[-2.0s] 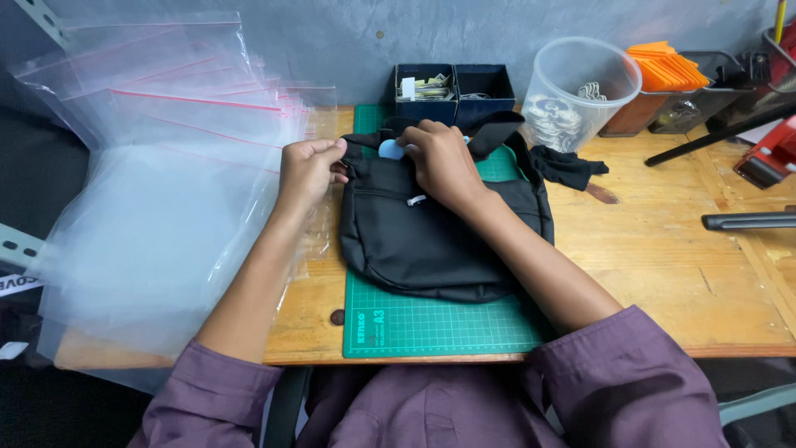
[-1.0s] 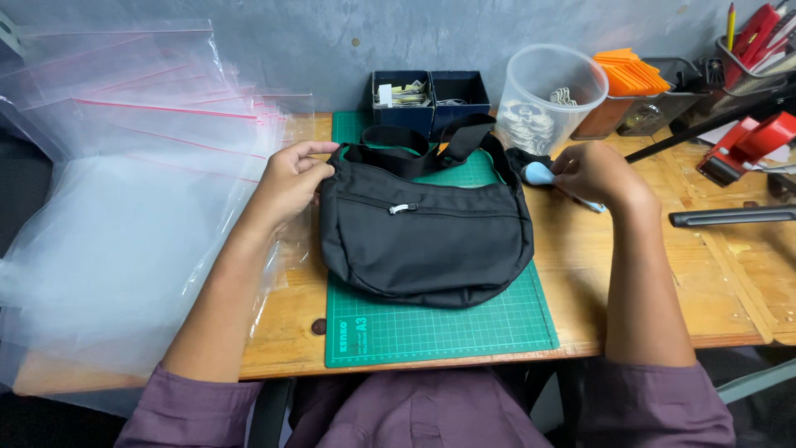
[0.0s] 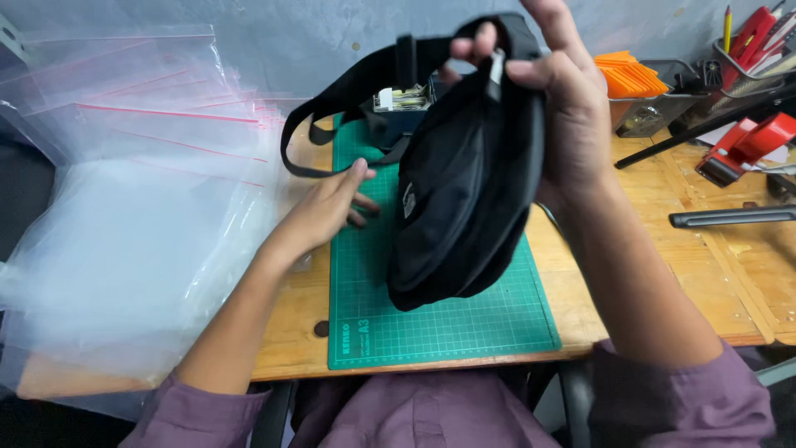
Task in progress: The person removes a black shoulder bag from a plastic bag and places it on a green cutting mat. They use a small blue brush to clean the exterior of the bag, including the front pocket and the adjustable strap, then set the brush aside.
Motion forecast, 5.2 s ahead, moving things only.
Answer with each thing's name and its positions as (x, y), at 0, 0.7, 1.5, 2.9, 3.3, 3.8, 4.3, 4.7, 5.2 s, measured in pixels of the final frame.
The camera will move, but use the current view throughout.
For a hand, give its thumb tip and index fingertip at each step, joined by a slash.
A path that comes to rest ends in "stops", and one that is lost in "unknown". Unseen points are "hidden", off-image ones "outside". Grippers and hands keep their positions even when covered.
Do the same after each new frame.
black shoulder bag: (466, 187) (434, 263) (432, 290) stops
left hand: (362, 157)/(377, 177) (373, 195)/(350, 168) (336, 177)/(332, 170) (226, 128)/(205, 107) (246, 136)/(235, 101) (262, 141)/(263, 107) (224, 165)/(231, 145) (430, 198)/(436, 169) (444, 210)/(443, 188)
right hand: (510, 75)/outside (477, 206)/(481, 173) (503, 194)/(488, 175) (499, 173)/(499, 155) (515, 164)/(533, 161) (517, 180)/(520, 141) (510, 179)/(512, 156) (477, 188)/(465, 165) (464, 211)/(455, 172)

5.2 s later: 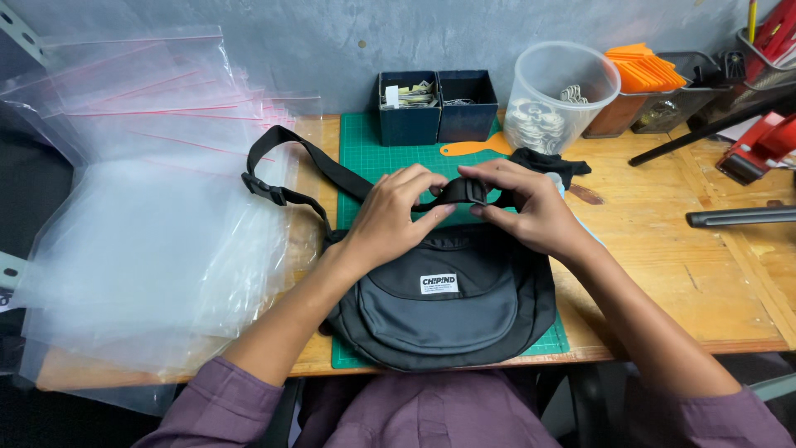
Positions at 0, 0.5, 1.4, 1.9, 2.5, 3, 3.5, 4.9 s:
black shoulder bag: (440, 294) (436, 294) (436, 293) (433, 294) (435, 292) (454, 275) (454, 259) (440, 231)
left hand: (449, 208)/(448, 186) (413, 190)/(417, 175) (432, 202)/(434, 174) (418, 175)/(409, 190) (269, 162)/(225, 136) (285, 140)/(265, 130) (234, 105)/(229, 106) (245, 137)/(227, 127)
right hand: (469, 210)/(460, 170) (502, 209)/(497, 196) (448, 215)/(455, 173) (458, 214)/(457, 177) (486, 223)/(488, 186) (547, 158)/(545, 165) (561, 150)/(563, 159) (593, 127)/(591, 142)

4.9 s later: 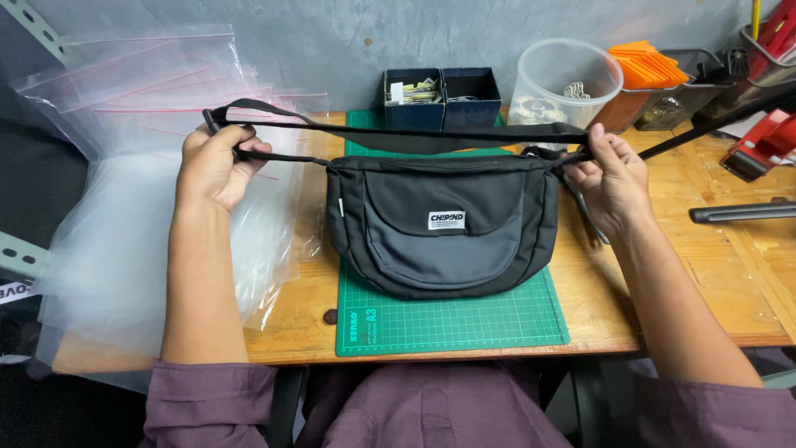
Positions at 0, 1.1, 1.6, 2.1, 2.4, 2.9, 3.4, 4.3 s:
black shoulder bag: (444, 225) (414, 257) (415, 251) (395, 257) (400, 257) (395, 260) stops
left hand: (253, 132)/(236, 123) (225, 122)/(205, 113) (220, 131)/(202, 139) (201, 143)/(185, 139) (209, 141)/(192, 142) (214, 140)/(201, 140) (206, 140)/(195, 140) (209, 132)/(189, 128)
right hand: (595, 123)/(594, 137) (555, 164)/(560, 179) (565, 173)/(552, 170) (571, 195)/(534, 167) (557, 184)/(529, 168) (575, 199)/(543, 148) (558, 190)/(541, 176) (546, 184)/(539, 181)

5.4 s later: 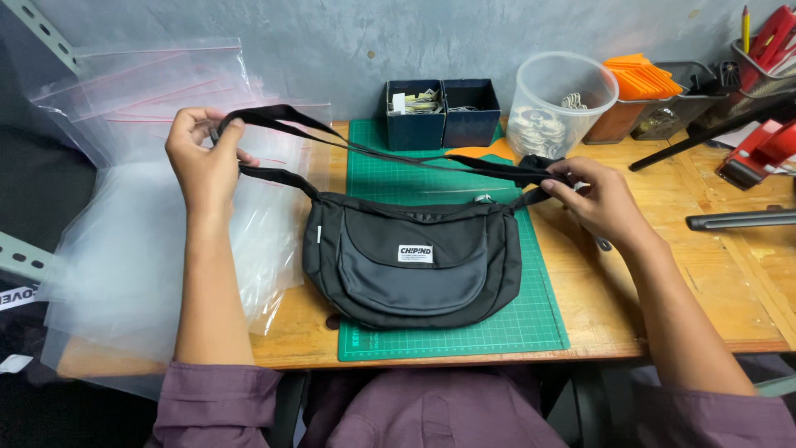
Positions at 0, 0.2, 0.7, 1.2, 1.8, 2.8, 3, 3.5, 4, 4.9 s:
black shoulder bag: (413, 260) (418, 254) (422, 254) (422, 254) (431, 254) (423, 257) (425, 257) (424, 259) (425, 263) (433, 284)
left hand: (237, 122)/(222, 121) (243, 123)/(242, 121) (240, 128)/(235, 126) (236, 134)/(234, 126) (257, 141)/(246, 142) (276, 142)/(267, 140) (402, 201)/(404, 185) (414, 227)/(405, 209) (419, 216)/(413, 215) (390, 200)/(402, 165)
right hand: (547, 183)/(547, 176) (550, 178)/(562, 176) (559, 177)/(564, 172) (559, 174)/(557, 157) (567, 178)/(556, 160) (553, 178)/(544, 173) (539, 175)/(540, 160) (622, 181)/(614, 176) (572, 179)/(588, 152) (430, 200)/(432, 193)

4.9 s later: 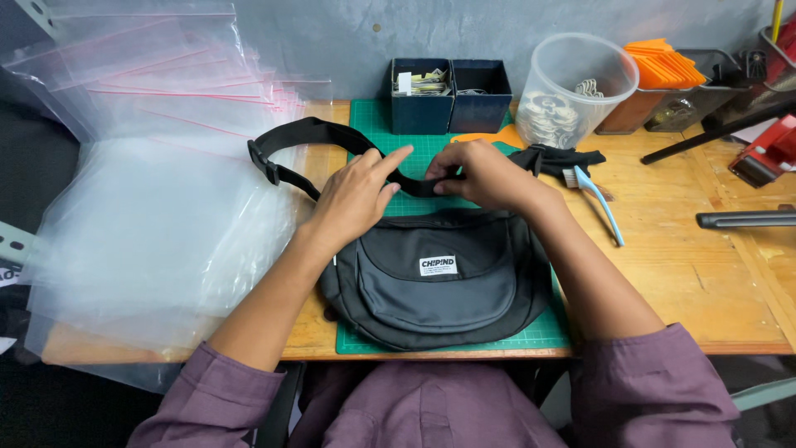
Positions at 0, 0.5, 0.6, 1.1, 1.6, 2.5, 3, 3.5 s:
left hand: (393, 187)/(407, 150) (407, 219)/(407, 206) (396, 212)/(387, 196) (367, 194)/(349, 198) (376, 189)/(364, 188) (373, 180)/(380, 176) (373, 185)/(391, 179) (413, 226)/(408, 221)
right hand: (435, 188)/(437, 181) (404, 170)/(390, 181) (411, 171)/(403, 172) (444, 196)/(452, 173) (455, 196)/(451, 142) (437, 190)/(438, 174) (444, 196)/(437, 155) (446, 187)/(449, 178)

